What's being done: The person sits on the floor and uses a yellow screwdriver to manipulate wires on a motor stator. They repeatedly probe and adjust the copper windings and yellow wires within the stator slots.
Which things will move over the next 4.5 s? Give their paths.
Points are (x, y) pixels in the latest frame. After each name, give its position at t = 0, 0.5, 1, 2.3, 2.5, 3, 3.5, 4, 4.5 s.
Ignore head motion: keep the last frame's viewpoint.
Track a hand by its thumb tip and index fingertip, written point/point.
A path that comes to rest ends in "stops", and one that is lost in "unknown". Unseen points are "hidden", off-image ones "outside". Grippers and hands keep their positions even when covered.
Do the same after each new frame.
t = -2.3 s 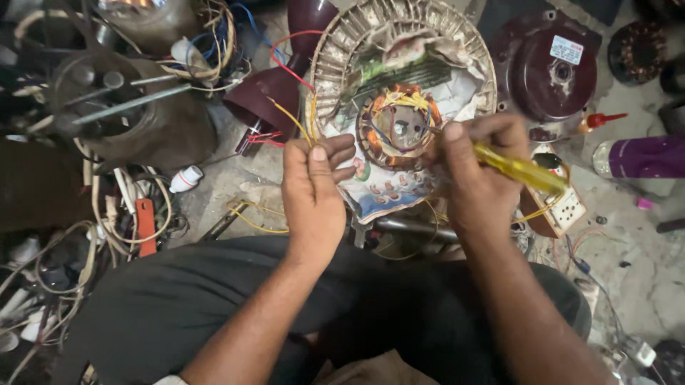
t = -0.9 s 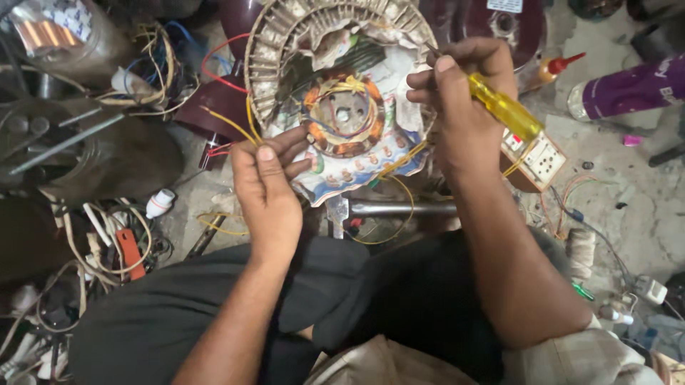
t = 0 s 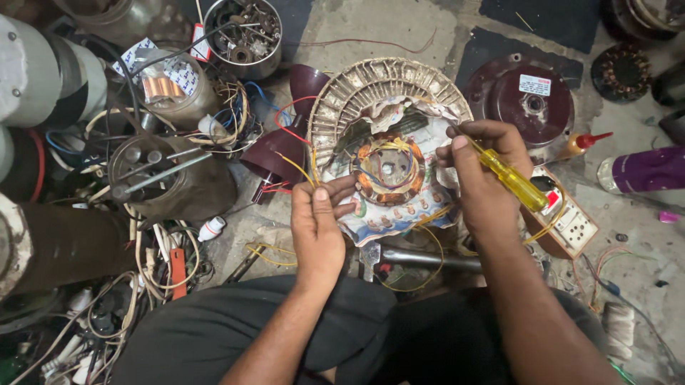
yellow screwdriver: (508, 178) (472, 195) (437, 209) (428, 211) (427, 207) (429, 208) (429, 207) (432, 209) (490, 219)
right hand: (459, 140)/(468, 130) (418, 167)/(426, 162) (381, 191)/(390, 189) (378, 198)/(382, 192) (376, 196)/(380, 190) (378, 195)/(381, 189) (376, 197)/(380, 191) (377, 200)/(383, 195) (414, 196)/(410, 187)

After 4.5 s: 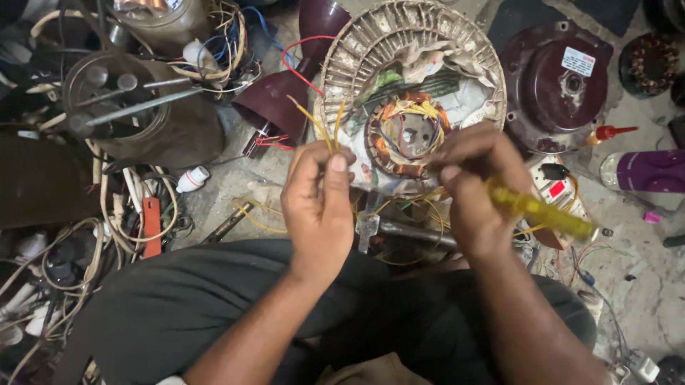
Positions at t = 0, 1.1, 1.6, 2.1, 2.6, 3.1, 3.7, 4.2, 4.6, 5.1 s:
yellow screwdriver: (535, 211) (539, 142) (500, 132) (499, 140) (480, 143) (476, 145) (477, 145) (478, 148) stops
yellow test lead wire: (318, 125) (331, 120) (360, 113) (343, 98) (349, 141) (344, 129) (330, 152) (383, 180) (376, 167) (375, 169)
yellow test lead wire: (337, 126) (462, 109) (445, 116) (438, 118) (432, 125) stops
left hand: (337, 159)/(349, 164) (316, 133)/(307, 124) (342, 124)/(338, 115) (324, 110)/(320, 107) (341, 145)/(333, 141) (332, 136)/(325, 129) (347, 154)/(341, 148) (366, 178)/(368, 170) (361, 169)/(361, 163) (356, 170)/(356, 164)
right hand: (446, 173)/(446, 162) (487, 124)/(479, 113) (466, 130)/(460, 124) (461, 132)/(458, 125) (451, 136)/(444, 129) (448, 136)/(443, 129) (449, 137)/(443, 130) (451, 139)/(448, 130) stops

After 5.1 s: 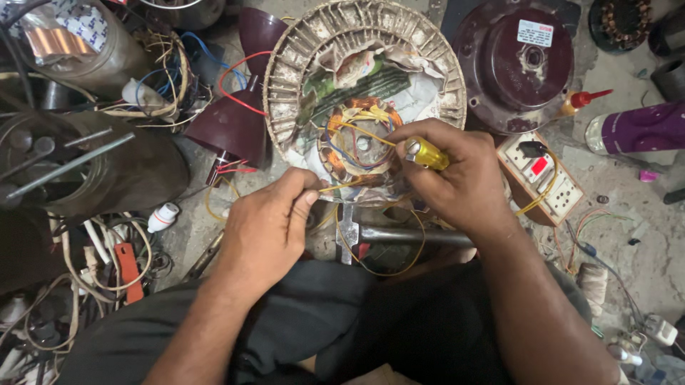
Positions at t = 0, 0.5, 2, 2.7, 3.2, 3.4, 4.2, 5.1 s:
yellow test lead wire: (332, 188) (335, 187) (335, 190) (335, 191) (338, 191) (339, 192) (334, 191) (302, 170)
left hand: (312, 193)/(312, 186) (314, 190)/(315, 186) (316, 192)/(318, 187) (313, 195)/(319, 187) (317, 195)/(321, 187) (318, 195)/(322, 188) (315, 195)/(318, 185) (275, 175)/(279, 169)

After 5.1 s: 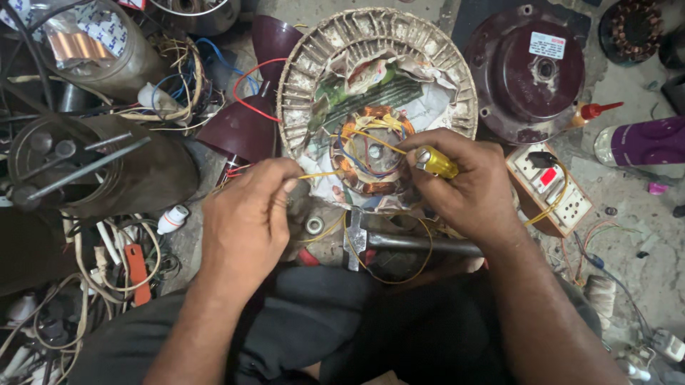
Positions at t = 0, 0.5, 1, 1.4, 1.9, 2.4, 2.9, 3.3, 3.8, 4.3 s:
yellow screwdriver: (435, 163) (435, 163) (435, 162) (441, 163) (440, 161) (440, 161) (448, 168) (452, 160) (446, 162) (473, 149)
yellow test lead wire: (392, 148) (391, 147) (391, 147) (394, 148) (393, 146) (392, 146) (396, 150) (411, 138) (411, 136) (433, 132)
right hand: (411, 161)/(404, 145) (409, 157)/(404, 146) (409, 158)/(405, 145) (410, 155)/(406, 147) (412, 155)/(408, 147) (414, 155)/(408, 148) (423, 156)/(420, 149) (439, 153)/(436, 137) (431, 147)/(431, 137) (460, 147)/(453, 136)

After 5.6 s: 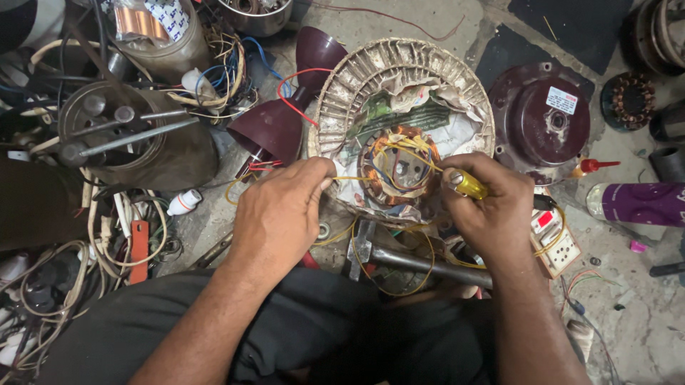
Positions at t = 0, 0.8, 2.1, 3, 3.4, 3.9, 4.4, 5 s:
right hand: (448, 174)/(444, 166) (458, 175)/(459, 163) stops

